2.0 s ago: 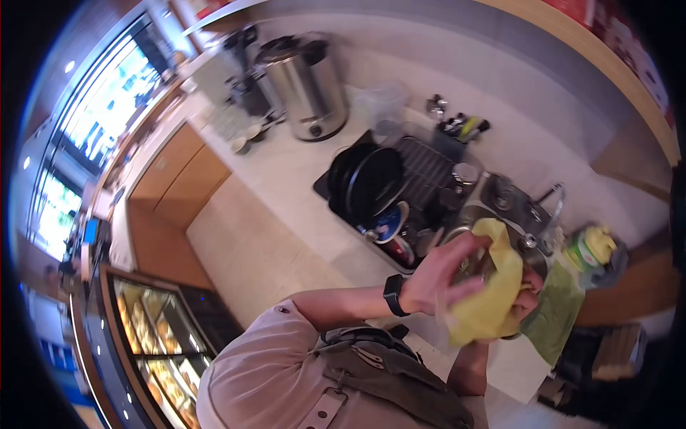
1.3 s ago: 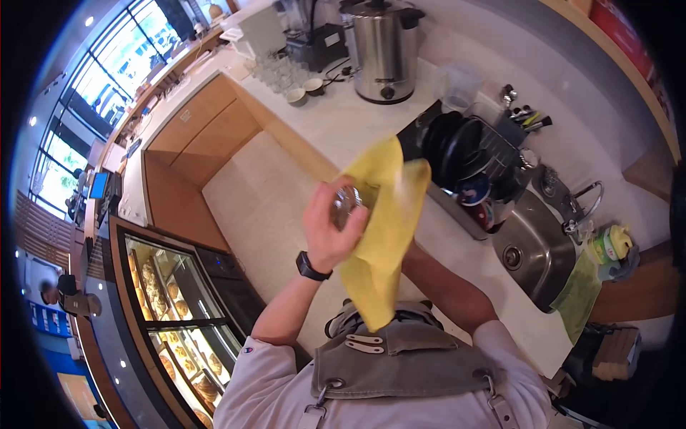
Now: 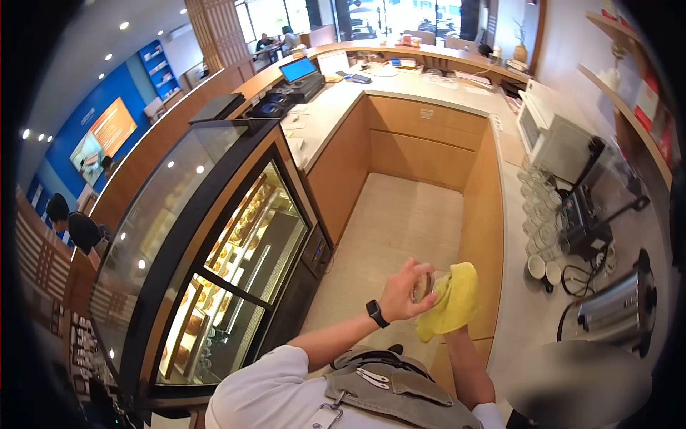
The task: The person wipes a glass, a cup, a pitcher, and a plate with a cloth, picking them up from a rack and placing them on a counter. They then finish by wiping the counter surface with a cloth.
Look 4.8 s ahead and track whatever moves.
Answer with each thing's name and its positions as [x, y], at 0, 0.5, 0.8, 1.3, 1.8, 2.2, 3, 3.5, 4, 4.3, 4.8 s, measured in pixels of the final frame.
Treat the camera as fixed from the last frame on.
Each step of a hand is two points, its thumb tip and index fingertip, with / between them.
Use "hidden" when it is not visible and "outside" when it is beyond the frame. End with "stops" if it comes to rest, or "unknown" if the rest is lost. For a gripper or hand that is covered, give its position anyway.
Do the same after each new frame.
yellow cloth: [452, 300] [447, 233] [467, 180] [494, 191] [511, 220] [525, 235] [532, 313] [530, 301] [534, 248] [546, 246] [535, 254]
clear glass mug: [427, 285] [443, 231] [450, 175] [489, 177] [495, 208] hidden hidden hidden hidden hidden hidden
left hand: [433, 295]/[430, 269] [432, 211]/[454, 226] [445, 164]/[465, 178] [482, 160]/[491, 179] [499, 193]/[509, 215] [497, 240]/[506, 252] [548, 307]/[549, 329] [528, 310]/[544, 311] [541, 253]/[550, 259] [543, 245]/[550, 257] [534, 249]/[537, 265]
right hand: [445, 293]/[447, 279] [442, 232]/[456, 229] [453, 176]/[479, 167] [487, 180]/[491, 177] [495, 208]/[522, 206] [499, 235]/[542, 235] [523, 312]/[563, 322] [524, 300]/[556, 313] [529, 249]/[566, 254] [542, 234]/[567, 259] [527, 245]/[556, 265]

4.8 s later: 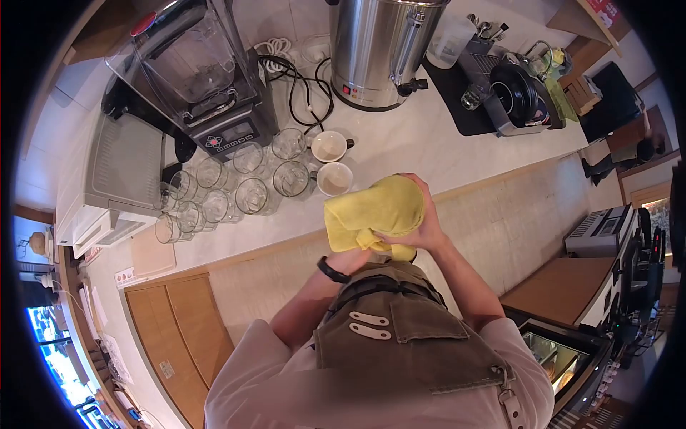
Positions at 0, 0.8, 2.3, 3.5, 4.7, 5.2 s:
yellow cloth: [375, 214] [410, 192] [514, 171] [498, 185] [580, 167] [597, 167]
clear glass mug: hidden hidden [501, 169] [382, 161] [368, 155] [368, 155]
left hand: [359, 213]/[369, 196] [400, 193]/[407, 184] [519, 194]/[506, 158] [409, 165]/[375, 156] [604, 186]/[598, 177] [604, 121]/[602, 116]
right hand: [376, 238]/[399, 177] [417, 212]/[432, 171] [521, 159]/[503, 157] [512, 175]/[495, 170] [587, 194]/[582, 189] [595, 162]/[595, 156]

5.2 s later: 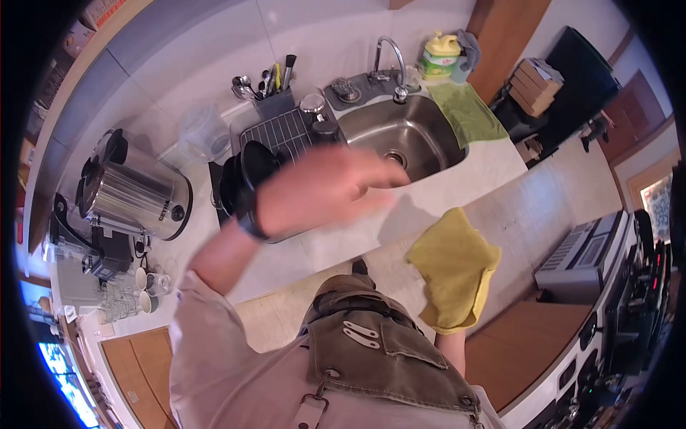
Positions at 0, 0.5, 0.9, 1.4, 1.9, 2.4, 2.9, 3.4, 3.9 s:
yellow cloth: [456, 268] [473, 216] [500, 181] [496, 165] [474, 153] [433, 214] [369, 406] outside outside
stainless steel milk pitcher: [312, 108] [316, 100] [342, 41] [475, 130] [472, 137] [424, 211] [340, 417] outside [262, 427]
left hand: [386, 198]/[394, 179] [322, 116]/[312, 94] [345, 58]/[344, 31] [481, 139]/[456, 122] [485, 155]/[464, 128] [449, 258]/[430, 253] outside outside [226, 418]/[223, 407]
right hand: [447, 260]/[460, 239] [487, 212]/[482, 201] [513, 172]/[508, 163] [484, 144]/[474, 135] [478, 150]/[465, 141] [426, 224]/[406, 212] [359, 419]/[334, 409] outside outside

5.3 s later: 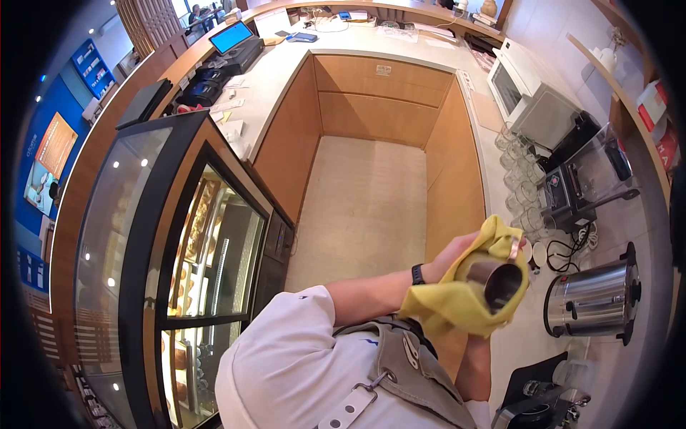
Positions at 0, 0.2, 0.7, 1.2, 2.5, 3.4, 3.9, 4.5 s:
yellow cloth: [463, 292] [459, 270] [473, 278] [498, 308] [508, 400] outside outside outside
stainless steel milk pitcher: [492, 279] [495, 248] [492, 262] [504, 278] [520, 384] outside outside outside
left hand: [493, 234]/[519, 244] [478, 213]/[499, 223] [473, 225]/[477, 212] [493, 287]/[500, 266] [506, 406]/[538, 373] outside outside unknown
right hand: [487, 286]/[515, 264] [465, 261]/[494, 238] [485, 280]/[492, 265] [503, 304]/[512, 289] [523, 384]/[525, 375] outside outside outside

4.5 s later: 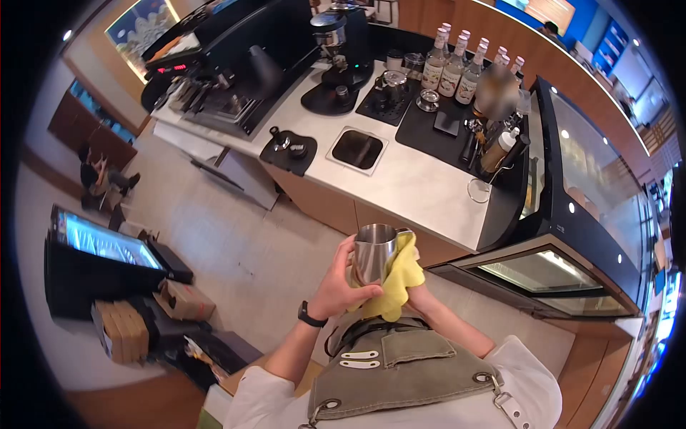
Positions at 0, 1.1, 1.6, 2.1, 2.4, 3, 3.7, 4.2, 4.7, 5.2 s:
yellow cloth: [399, 277] [412, 186] [401, 169] [409, 174] [418, 177] [408, 147] [401, 158] [403, 161] [392, 151] [397, 300]
stainless steel milk pitcher: [374, 253] [431, 152] [416, 133] [425, 140] [436, 143] [401, 105] [382, 83] [383, 84] [372, 65] hidden
small dark metal cup: [382, 99] [382, 91] [388, 87] [409, 98] [421, 105] [421, 108] [421, 108] [421, 108] [421, 108] hidden
left hand: [383, 292]/[364, 240] [388, 108]/[381, 93] [392, 100]/[388, 93] [412, 112]/[408, 92] [423, 118]/[421, 95] [394, 129]/[392, 110] [378, 96]/[387, 80] [376, 97]/[387, 82] [378, 144]/[394, 146] [390, 255]/[389, 271]
right hand: [404, 260]/[387, 255] [450, 182]/[432, 170] [438, 164]/[422, 153] [443, 174]/[432, 162] [450, 179]/[439, 166] [420, 137]/[413, 134] [403, 151]/[405, 151] [406, 155]/[410, 154] [404, 129]/[410, 129] [406, 346]/[433, 325]

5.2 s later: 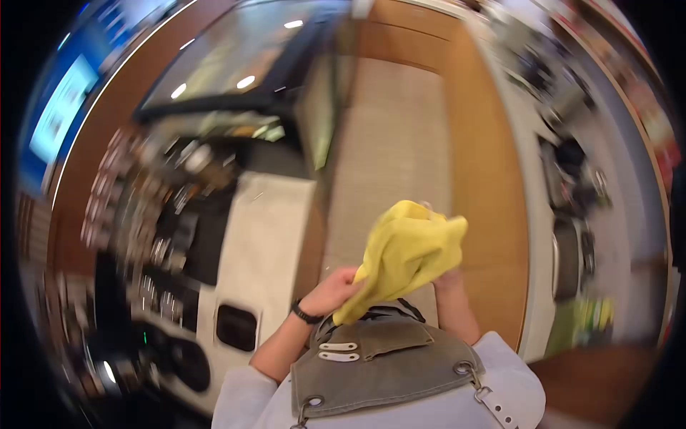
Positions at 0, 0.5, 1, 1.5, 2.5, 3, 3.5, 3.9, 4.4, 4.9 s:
yellow cloth: [407, 255] [542, 205] [547, 182] [568, 204] [597, 242] [595, 212] [585, 191] [580, 172] [555, 124] [526, 85]
black milk pitcher: hidden [577, 203] [577, 203] [577, 203] [609, 220] [597, 202] [583, 197] [581, 183] [561, 132] [535, 94]
left hand: [362, 276]/[374, 271] [546, 220]/[547, 215] [560, 201]/[566, 199] [591, 188]/[592, 191] [607, 222]/[610, 213] [601, 187]/[604, 184] [576, 186]/[580, 187] [584, 169]/[586, 175] [559, 110]/[560, 112] [532, 72]/[536, 76]
right hand: [452, 234]/[423, 213] [539, 251]/[540, 243] [549, 183]/[548, 179] [574, 208]/[574, 209] [600, 237]/[600, 242] [596, 206]/[596, 208] [595, 198]/[596, 199] [585, 174]/[587, 175] [561, 131]/[561, 129] [536, 92]/[535, 87]

